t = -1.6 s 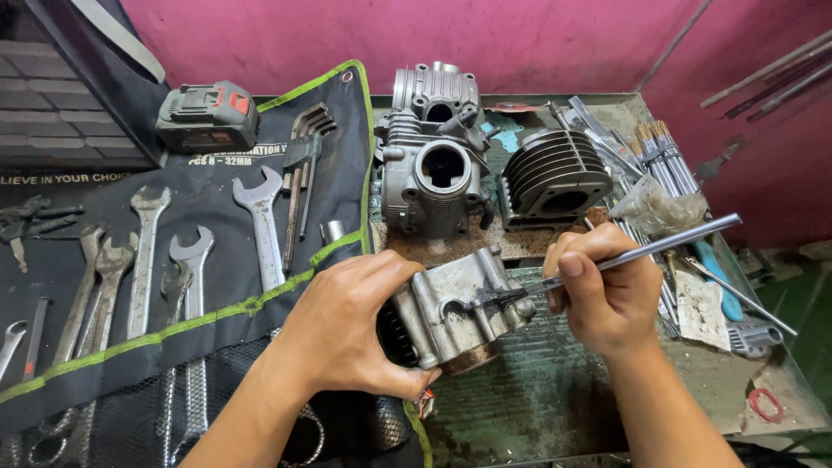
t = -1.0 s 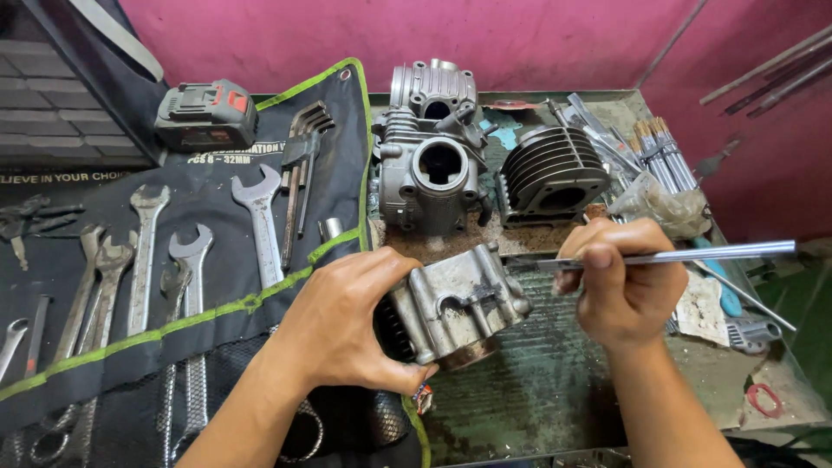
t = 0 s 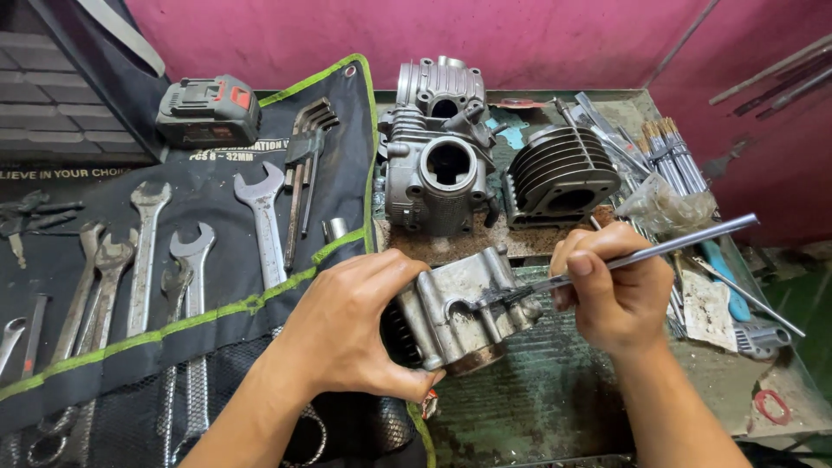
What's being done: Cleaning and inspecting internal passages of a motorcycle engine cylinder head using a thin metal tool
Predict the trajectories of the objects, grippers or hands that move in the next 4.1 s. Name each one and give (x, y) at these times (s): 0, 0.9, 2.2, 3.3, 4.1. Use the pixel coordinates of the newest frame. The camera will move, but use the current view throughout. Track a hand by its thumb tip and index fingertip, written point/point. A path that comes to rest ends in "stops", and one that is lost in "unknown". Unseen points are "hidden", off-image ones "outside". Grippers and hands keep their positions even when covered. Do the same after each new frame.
silver finned engine cylinder block: (456, 312) (461, 313) (495, 300) (477, 290) (480, 307)
thin silver-handled brush: (614, 263) (637, 260) (678, 268) (658, 342) (631, 307)
left hand: (433, 374)/(425, 282) (445, 397)/(435, 259) (501, 350)/(456, 214) (488, 342)/(429, 218) (483, 371)/(447, 230)
right hand: (575, 258)/(572, 266) (596, 234)/(605, 228) (637, 241)/(640, 228) (588, 310)/(594, 294) (561, 297)/(555, 290)

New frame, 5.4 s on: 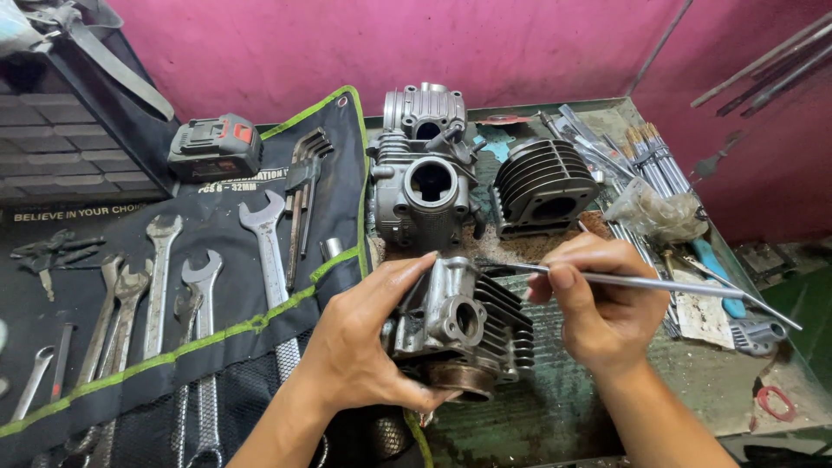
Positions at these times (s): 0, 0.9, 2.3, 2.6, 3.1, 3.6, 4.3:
silver finned engine cylinder block: (462, 328) (459, 325) (448, 296) stops
thin silver-handled brush: (611, 279) (627, 268) (557, 381) (555, 369) (553, 372) (558, 365) (571, 364)
left hand: (457, 387)/(431, 258) (451, 387)/(431, 255) (457, 348)/(395, 236) stops
right hand: (558, 269)/(561, 268) (581, 268)/(582, 273) (493, 360)/(498, 348) (488, 348)/(493, 336) (497, 341)/(506, 326) (493, 334)/(499, 325) (506, 341)/(512, 327)

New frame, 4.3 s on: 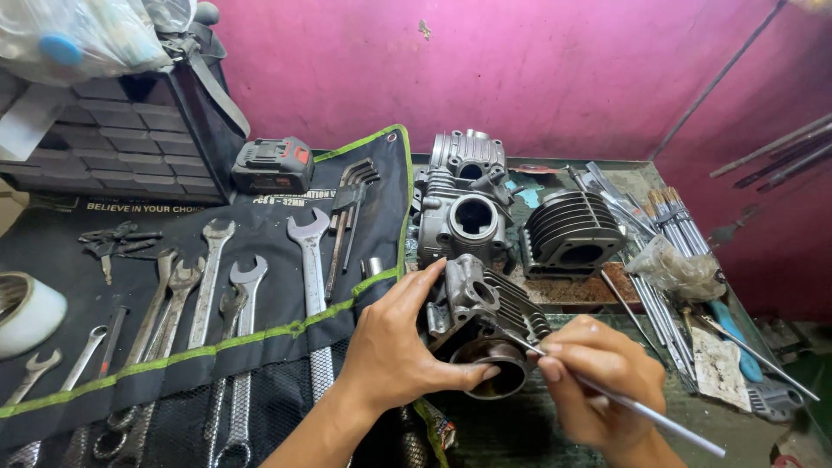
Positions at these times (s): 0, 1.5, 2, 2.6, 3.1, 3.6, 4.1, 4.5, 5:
thin silver-handled brush: (606, 391) (575, 399) (544, 402) (563, 391) (520, 401) (591, 397) (619, 393) (600, 393) (667, 388)
right hand: (546, 364)/(551, 352) (530, 366)/(540, 359) (508, 379)/(514, 372) (524, 363)/(534, 359) (493, 394)/(502, 386) (544, 370)/(553, 366) (564, 350)/(573, 346) (541, 369)/(549, 361) (596, 355)/(605, 346)

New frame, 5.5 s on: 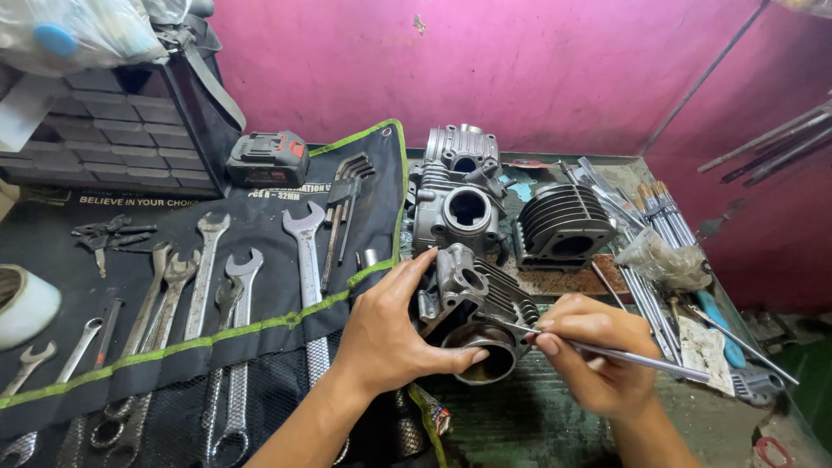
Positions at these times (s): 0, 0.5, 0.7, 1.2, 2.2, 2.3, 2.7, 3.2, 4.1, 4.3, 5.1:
silver finned engine cylinder block: (476, 312) (476, 312) (476, 311) (477, 311) (479, 311) (479, 311) (479, 313) (480, 313) (479, 314) (479, 314) (488, 336)
thin silver-handled brush: (593, 348) (612, 371) (593, 374) (606, 379) (616, 386) (606, 398) (604, 372) (643, 358) (606, 353) (645, 339) (613, 335)
left hand: (482, 354)/(436, 250) (482, 354)/(436, 250) (480, 354)/(435, 249) (479, 355)/(437, 249) (478, 354)/(435, 248) (479, 353)/(435, 249) (482, 358)/(437, 250) (480, 356)/(435, 250) (479, 357)/(437, 251) (478, 354)/(434, 249) (480, 392)/(465, 265)
right hand: (545, 341)/(546, 332) (555, 349)/(555, 337) (542, 352)/(543, 347) (554, 357)/(555, 341) (559, 345)/(565, 339) (551, 363)/(552, 353) (550, 350)/(550, 340) (591, 337)/(582, 334) (558, 327)/(561, 314) (601, 322)/(588, 325) (567, 322)/(562, 323)

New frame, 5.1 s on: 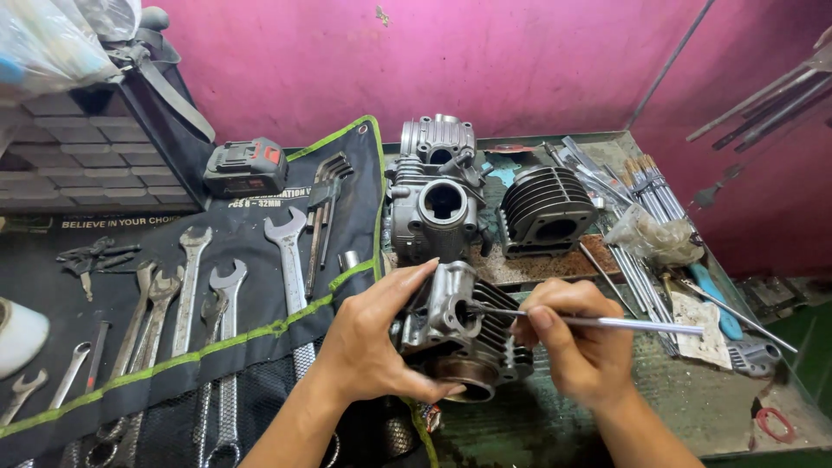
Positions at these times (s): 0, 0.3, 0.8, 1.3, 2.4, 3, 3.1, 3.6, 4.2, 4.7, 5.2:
silver finned engine cylinder block: (463, 331) (465, 335) (467, 338) (470, 341) stops
thin silver-handled brush: (585, 321) (597, 334) (641, 374) (596, 326) (610, 363) (612, 354) (611, 350) (634, 360) (602, 368) (610, 342) (598, 343)
left hand: (459, 388)/(435, 261) (467, 390)/(441, 266) (468, 396)/(444, 270) (471, 402)/(448, 272) (467, 401)/(447, 274) stops
right hand: (538, 311)/(534, 313) (545, 325)/(540, 325) (581, 341)/(579, 333) (541, 321)/(533, 329) (544, 346)/(545, 341) (546, 343)/(541, 351) (552, 350)/(537, 341) (570, 352)/(558, 352) (535, 353)/(536, 352) (545, 331)/(537, 338) (537, 340)/(528, 355)

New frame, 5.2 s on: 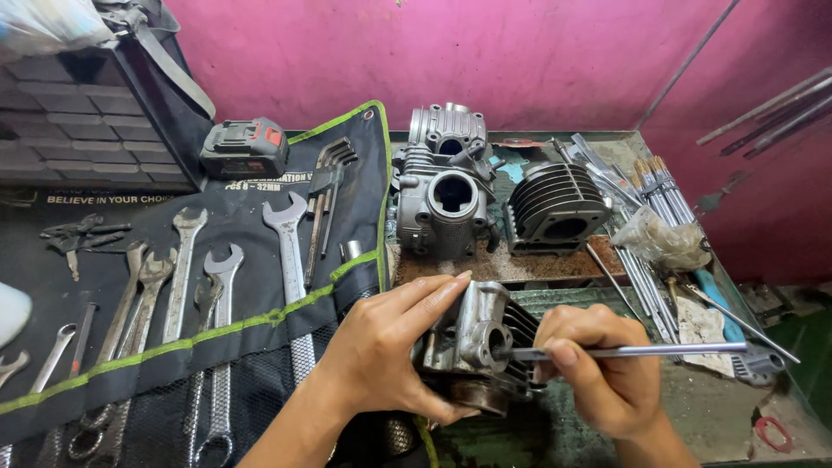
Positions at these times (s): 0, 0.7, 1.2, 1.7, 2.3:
thin silver-handled brush: (621, 351) (665, 296) (641, 295) (627, 302) (635, 323)
right hand: (556, 345)/(545, 360) (608, 282)/(603, 281) (586, 282)/(588, 281) (570, 282)/(571, 281) (579, 305)/(579, 299)

